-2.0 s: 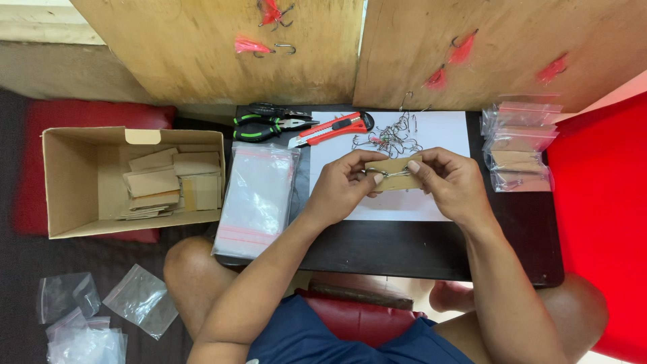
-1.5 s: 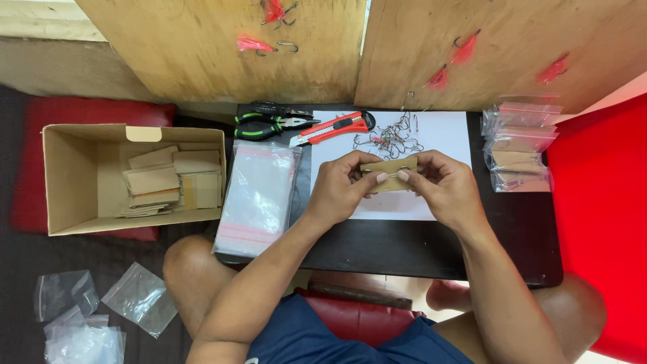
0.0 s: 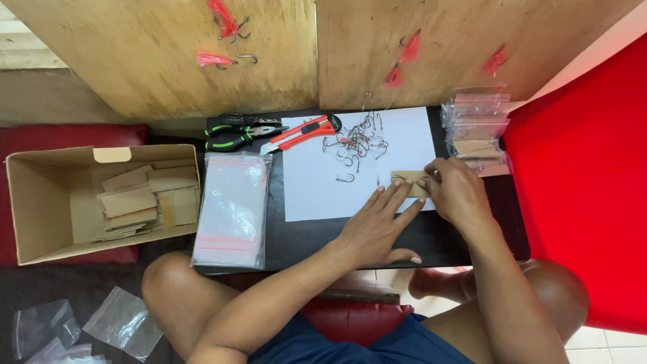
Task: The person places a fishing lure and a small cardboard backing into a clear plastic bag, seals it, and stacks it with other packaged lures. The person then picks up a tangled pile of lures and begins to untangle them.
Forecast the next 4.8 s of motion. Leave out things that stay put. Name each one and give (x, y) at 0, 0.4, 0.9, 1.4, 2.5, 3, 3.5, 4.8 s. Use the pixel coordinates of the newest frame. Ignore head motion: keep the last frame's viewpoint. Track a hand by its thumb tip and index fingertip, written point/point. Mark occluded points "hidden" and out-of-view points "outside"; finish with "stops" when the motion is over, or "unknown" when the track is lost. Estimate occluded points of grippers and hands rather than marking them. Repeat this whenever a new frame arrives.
left hand: (422, 261)/(421, 199) (424, 260)/(421, 197) (426, 253)/(418, 193) (423, 252)/(419, 194) (267, 191)/(228, 165) (267, 190)/(227, 164) (231, 169)/(222, 135) (232, 159)/(232, 125)
right hand: (427, 183)/(429, 173) (427, 183)/(427, 175) (426, 183)/(422, 170) (436, 181)/(431, 162) (249, 149)/(250, 147) (247, 156)/(250, 155) (245, 161)/(242, 155) (250, 150)/(250, 148)

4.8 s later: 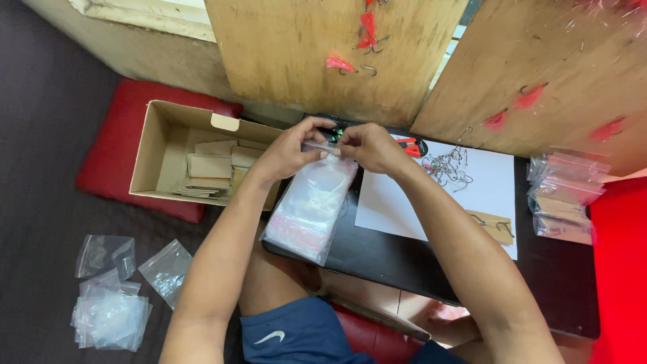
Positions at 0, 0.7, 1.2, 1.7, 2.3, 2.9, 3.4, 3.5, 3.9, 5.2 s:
clear plastic zip bag: (323, 162) (329, 154) (372, 111) (457, 160) (487, 191) (457, 205) (441, 201) (435, 206) (435, 194) (475, 199)
left hand: (326, 156)/(336, 126) (327, 161)/(332, 125) (325, 163)/(333, 128) (424, 186)/(426, 181) (446, 210)/(447, 219) (451, 186)/(440, 193) (424, 176)/(421, 177) (420, 174)/(418, 179) (415, 169)/(413, 159) (439, 218)/(434, 225)
right hand: (338, 153)/(338, 150) (348, 137)/(349, 132) (405, 93)/(410, 88) (512, 156)/(514, 147) (507, 185)/(507, 174) (476, 187)/(471, 188) (439, 208)/(440, 213) (440, 208)/(440, 218) (437, 216)/(436, 222) (510, 186)/(506, 183)

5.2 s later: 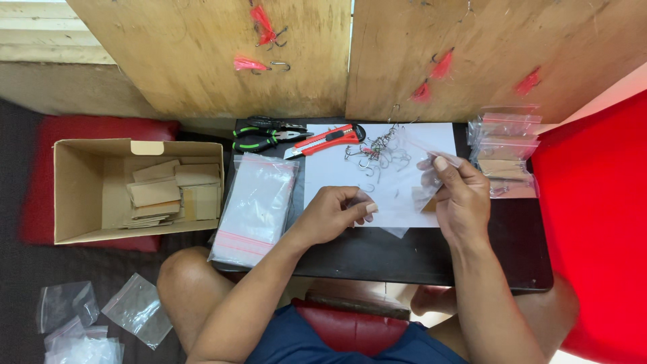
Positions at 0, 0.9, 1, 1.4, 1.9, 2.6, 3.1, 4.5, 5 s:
clear plastic zip bag: (406, 180) (395, 188) (388, 171) (373, 170) (398, 194) (385, 207) (381, 187) (394, 221) (401, 189)
left hand: (373, 206)/(372, 214) (367, 202)/(363, 207) (351, 189)/(354, 189) (330, 172)/(317, 158) (378, 216)/(376, 220) (375, 217)/(368, 227) (357, 216)/(349, 225) (368, 230)/(368, 176) (353, 197)/(359, 180)
right hand: (437, 160)/(434, 157) (430, 167)/(426, 163) (427, 172)/(422, 166) (394, 196)/(401, 203) (368, 229)/(385, 231) (384, 218)/(390, 229) (408, 202)/(414, 206) (396, 245)/(389, 207) (420, 207)/(408, 189)

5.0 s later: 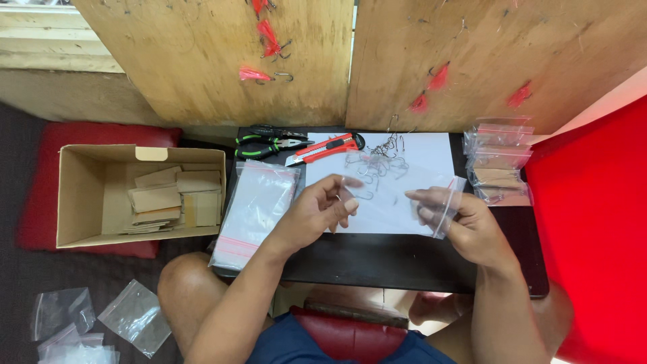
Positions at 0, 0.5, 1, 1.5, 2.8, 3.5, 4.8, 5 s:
clear plastic zip bag: (401, 196) (397, 189) (380, 191) (406, 154) (352, 193) (362, 236) (377, 204) (379, 206)
left hand: (355, 203)/(360, 186) (357, 198)/(359, 219) (352, 189)/(350, 193) (363, 214)/(365, 217) (344, 173)/(345, 188) (370, 215)/(366, 213) (352, 192)/(352, 188) (350, 192)/(349, 190)
right hand: (420, 214)/(408, 196) (427, 199)/(416, 181) (430, 196)/(403, 196) (443, 176)/(434, 182) (377, 199)/(378, 211) (386, 217)/(387, 198) (409, 212)/(386, 200) (418, 222)/(385, 191)

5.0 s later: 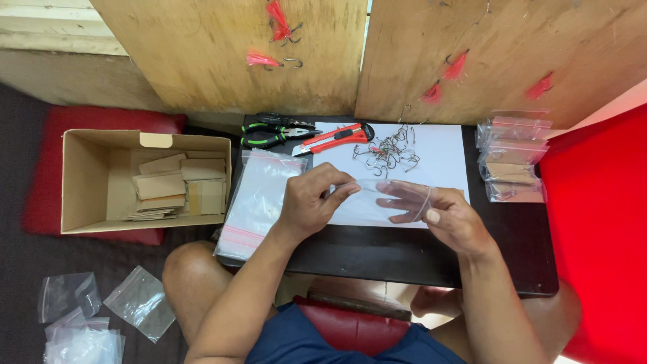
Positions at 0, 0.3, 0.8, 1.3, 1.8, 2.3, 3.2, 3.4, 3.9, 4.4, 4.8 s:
small cardboard card with fishing hooks: (455, 195) (455, 195) (455, 195) (455, 195) (455, 195) (455, 195) (455, 195) (455, 195) (455, 195) (447, 200) (443, 206)
clear plastic zip bag: (387, 198) (385, 186) (382, 186) (382, 184) (381, 182) (372, 187) (353, 197) (351, 196) (340, 185) stops
left hand: (357, 183)/(356, 182) (337, 168)/(345, 168) (332, 167)/(340, 173) (341, 170)/(339, 141) (339, 167)/(337, 141) (337, 176)/(332, 133) (392, 233)/(396, 171) (392, 220)/(398, 173) (379, 207)/(384, 161) (378, 208)/(376, 158) (380, 212)/(381, 161)
right hand: (427, 216)/(393, 183) (395, 224)/(388, 191) (387, 221)/(379, 209) (403, 205)/(396, 161) (409, 208)/(398, 162) (413, 187)/(406, 179) (381, 212)/(380, 183) (380, 212)/(378, 182) (445, 192)/(436, 180) (458, 195)/(452, 193) (447, 202)/(453, 198)

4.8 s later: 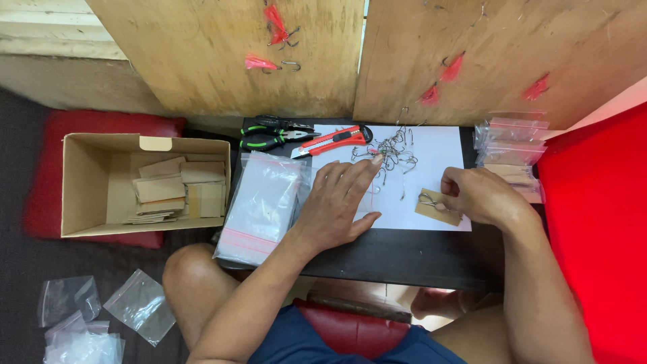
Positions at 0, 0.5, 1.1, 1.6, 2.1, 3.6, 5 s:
small cardboard card with fishing hooks: (439, 206) (433, 186) (382, 175) (384, 177) (373, 193) (354, 208) (372, 188)
clear plastic zip bag: (338, 185) (342, 185) (344, 197) (347, 202) (354, 205) (346, 201) (373, 184)
left hand: (379, 213)/(379, 162) (387, 211)/(373, 156) (396, 203)/(368, 154) (387, 218)/(372, 153) (367, 193)/(354, 140) (383, 202)/(378, 166) (359, 179)/(371, 163)
right hand: (446, 203)/(452, 199) (438, 184)/(445, 184) (385, 179)/(393, 183) (389, 184)/(397, 188) (373, 203)/(383, 197) (376, 207)/(372, 205) (422, 178)/(402, 181)

